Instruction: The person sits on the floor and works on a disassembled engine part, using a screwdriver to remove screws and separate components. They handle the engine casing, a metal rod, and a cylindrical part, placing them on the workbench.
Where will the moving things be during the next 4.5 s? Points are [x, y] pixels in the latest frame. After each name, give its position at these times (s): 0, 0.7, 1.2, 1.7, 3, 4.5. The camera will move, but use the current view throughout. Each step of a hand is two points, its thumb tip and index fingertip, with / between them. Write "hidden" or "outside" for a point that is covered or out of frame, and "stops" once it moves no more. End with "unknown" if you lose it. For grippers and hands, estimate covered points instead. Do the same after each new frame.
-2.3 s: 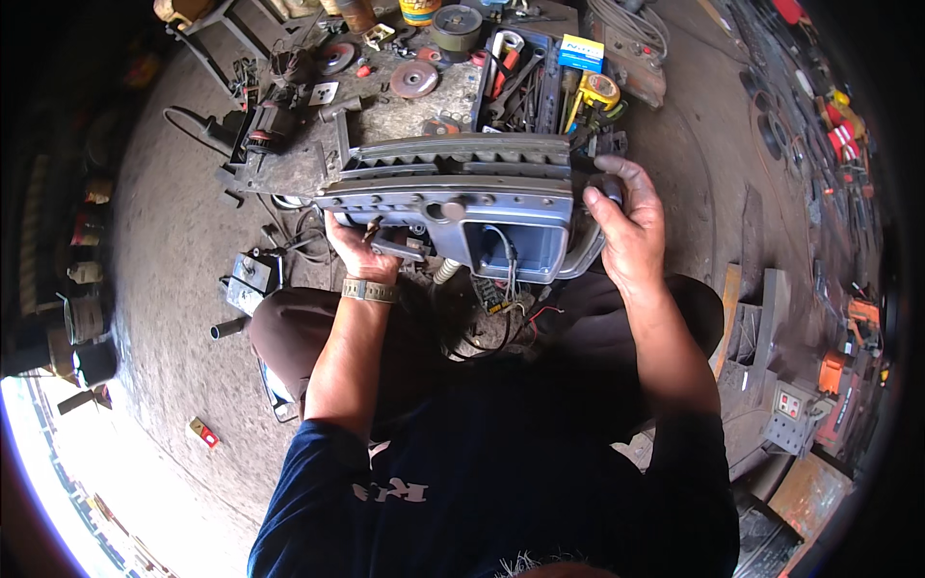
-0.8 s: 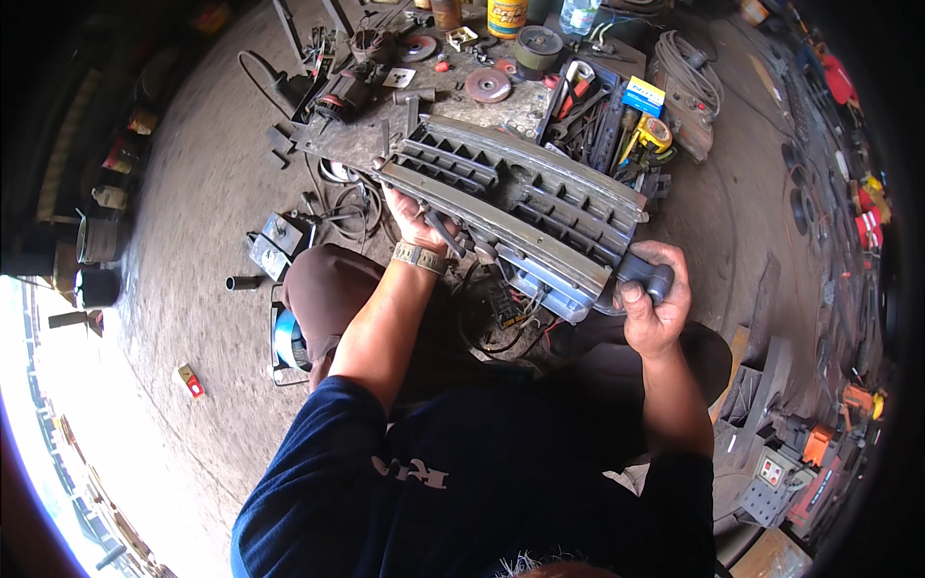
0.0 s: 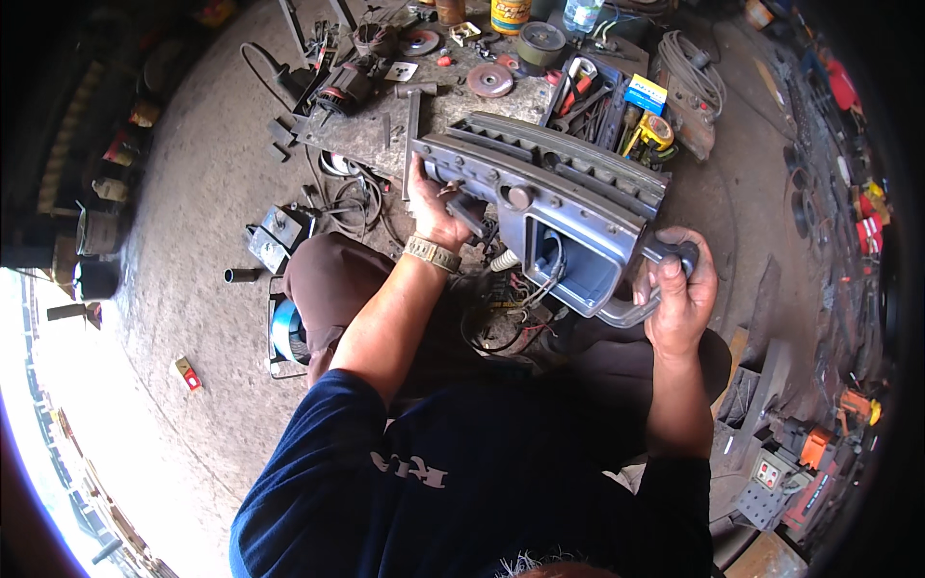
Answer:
grey plastic machine casing with handle: [546, 210] [574, 179] [506, 80] [448, 58] [475, 67] [475, 66]
circuit board with wires: [517, 293] [528, 280] [486, 237] [459, 148] [468, 158] [469, 165]
left hand: [411, 150]/[461, 142] [535, 215]/[548, 239] [469, 166]/[504, 192] [435, 127]/[447, 125] [446, 149]/[433, 142] [449, 152]/[423, 147]
right hand: [666, 261]/[663, 236] [705, 185]/[710, 151] [572, 36]/[583, 33] [481, 31]/[493, 28] [525, 53]/[537, 61] [518, 76]/[536, 68]

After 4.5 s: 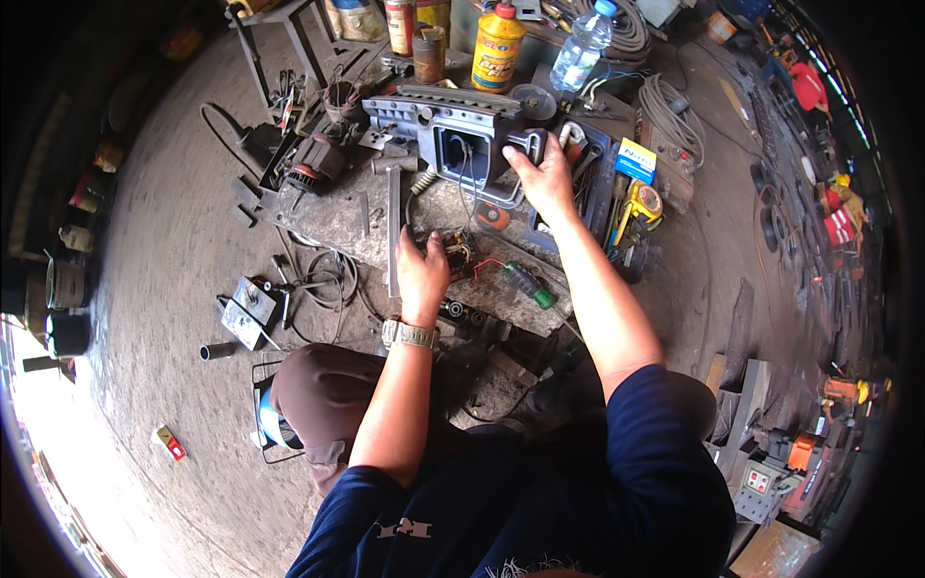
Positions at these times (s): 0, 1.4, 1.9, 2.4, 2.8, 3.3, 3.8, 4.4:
grey plastic machine casing with handle: [460, 137] [460, 140] [434, 125] [419, 132] [422, 134] [415, 139] [423, 163] [416, 159]
circuit board with wires: [457, 254] [465, 254] [470, 255] [468, 247] [472, 251] [466, 254] [466, 254] [486, 247]
T-shaped metal bar: [393, 228] [393, 228] [393, 228] [393, 228] [393, 228] [395, 222] [397, 253] [397, 275]
left hand: [432, 235]/[403, 227] [440, 231]/[409, 218] [453, 238]/[432, 214] [467, 256]/[449, 223] [460, 261]/[444, 229] [414, 263]/[388, 254] [412, 296]/[390, 286] [488, 248]/[463, 234]
right hand: [506, 149]/[524, 138] [508, 152]/[517, 145] [479, 119]/[494, 110] [471, 148]/[476, 120] [484, 157]/[488, 124] [479, 157]/[478, 123] [500, 194]/[484, 167] [476, 188]/[470, 154]

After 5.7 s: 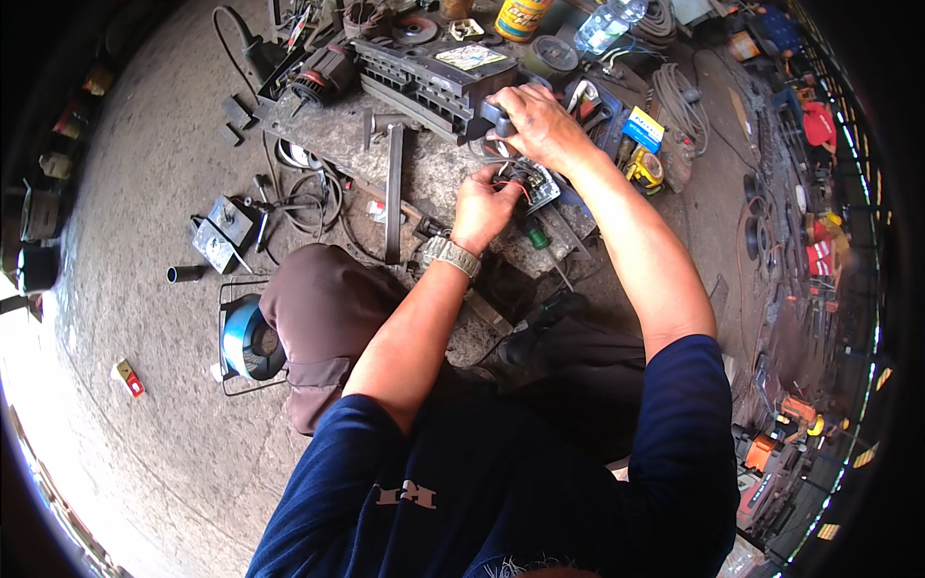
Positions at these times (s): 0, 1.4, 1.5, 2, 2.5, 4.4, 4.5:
circuit board with wires: [530, 185] [515, 193] [516, 195] [515, 197] [532, 209] [515, 234] [514, 235]
left hand: [519, 182]/[516, 171] [509, 200]/[497, 187] [508, 200]/[497, 187] [507, 198]/[495, 185] [522, 210]/[520, 199] [494, 226]/[469, 201] [488, 229]/[464, 210]
right hand: [495, 135]/[493, 100] [488, 131]/[498, 93] [487, 135]/[500, 97] [476, 134]/[483, 97] [484, 155]/[482, 122] [579, 237]/[570, 206] [593, 264]/[588, 235]

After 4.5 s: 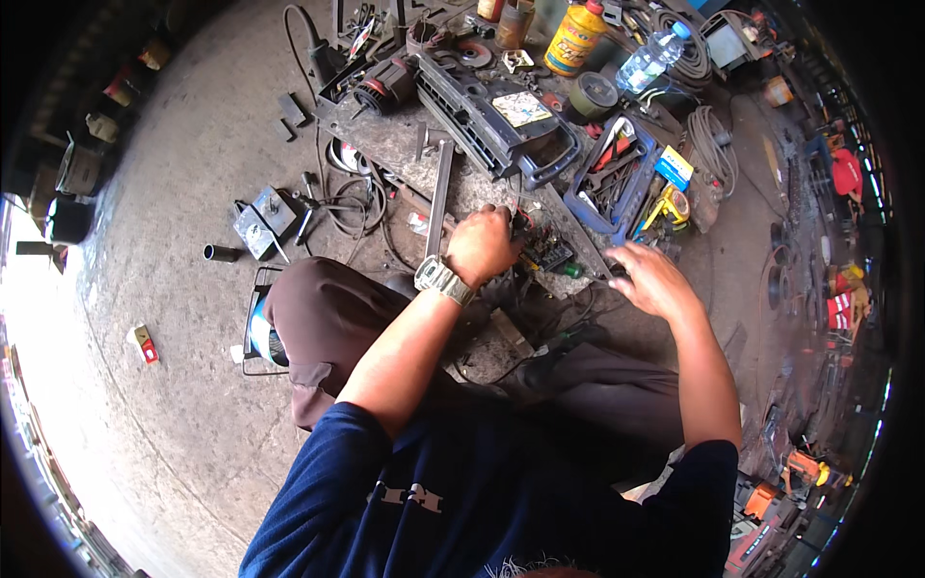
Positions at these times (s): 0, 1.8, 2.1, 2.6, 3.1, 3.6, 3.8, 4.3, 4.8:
cup with green sleeve: [591, 97] [591, 97] [591, 97] [591, 88] [594, 89] [635, 86] [698, 133] [677, 257] [652, 291]
round cup lid: [597, 90] [597, 90] [597, 90] [595, 82] [596, 83] [647, 78] [714, 119] [684, 251] [662, 287]
left hand: [522, 241]/[501, 221] [504, 274]/[485, 260] [509, 275]/[494, 258] [512, 279]/[503, 256] [513, 285]/[511, 254] [516, 281]/[517, 251] [526, 269]/[526, 246] [626, 249]/[625, 218] [628, 306]/[689, 254]
right hand: [617, 284]/[615, 256] [590, 146]/[587, 143] [629, 146]/[640, 140] [577, 99]/[631, 100] [567, 85]/[632, 94] [631, 74]/[689, 59] [683, 136]/[744, 113] [638, 282]/[728, 224] [610, 319]/[711, 234]

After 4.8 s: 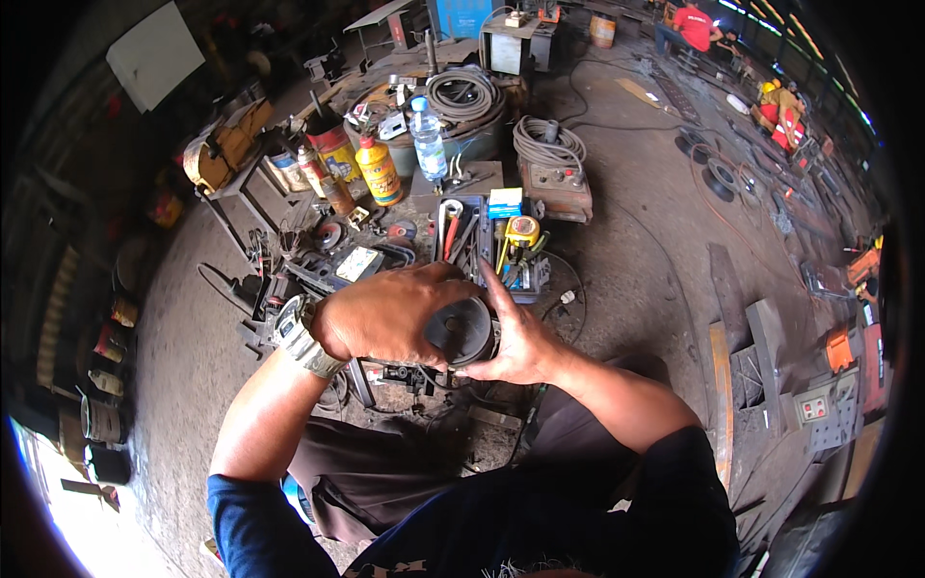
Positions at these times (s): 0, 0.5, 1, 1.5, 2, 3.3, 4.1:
cup with green sleeve: [465, 335] [463, 328] [457, 323] [468, 310] [482, 330] [495, 271] [481, 301]
round cup lid: [457, 329] [462, 321] [456, 311] [466, 299] [450, 343] [493, 247] [482, 288]
left hand: [440, 360]/[471, 288] [435, 372]/[434, 270] [477, 371]/[444, 305] [476, 362]/[436, 293] [440, 363]/[410, 323] [275, 534]/[286, 539] [356, 362]/[338, 346]
right hand: [465, 373]/[487, 255] [468, 367]/[499, 247] [466, 369]/[494, 249] [461, 356]/[467, 277] [487, 363]/[474, 308] [517, 271]/[516, 240] [496, 325]/[492, 272]

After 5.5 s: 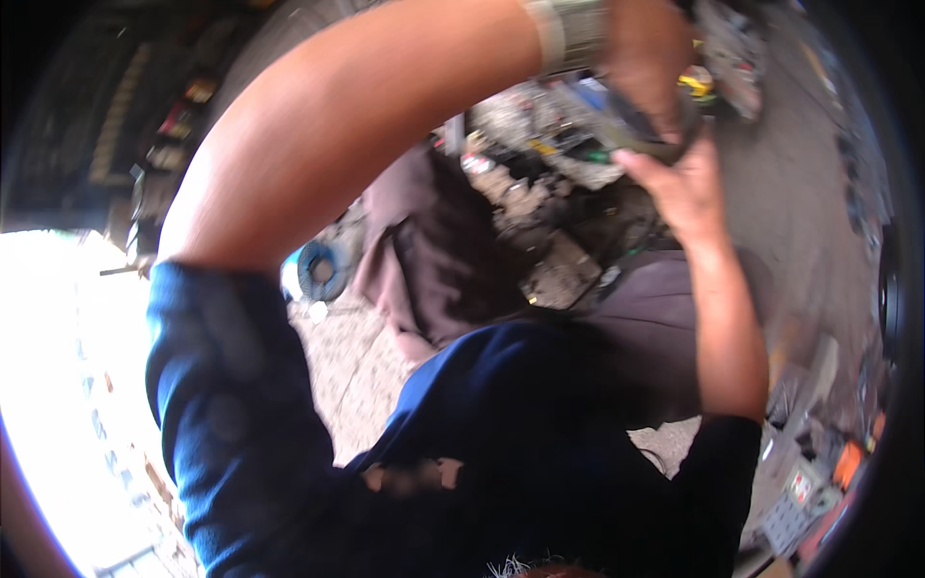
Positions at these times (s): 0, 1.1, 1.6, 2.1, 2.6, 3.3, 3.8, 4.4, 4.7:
cup with green sleeve: [653, 127] [643, 130] [652, 127] [734, 205] hidden hidden hidden [693, 157] [630, 134]
round cup lid: [646, 110] [636, 110] [592, 25] [562, 166] hidden hidden hidden [544, 95] [560, 73]
left hand: [648, 136]/[633, 79] [664, 139]/[634, 89] [613, 32]/outside [574, 195]/[570, 144] [571, 216]/[574, 177] [576, 219]/[576, 175] [575, 220]/[572, 171] [536, 102]/[529, 65] [562, 110]/[542, 30]
right hand: [618, 155]/[642, 94] [629, 167]/[650, 95] [632, 180]/[666, 101] [690, 295]/[785, 102] unknown

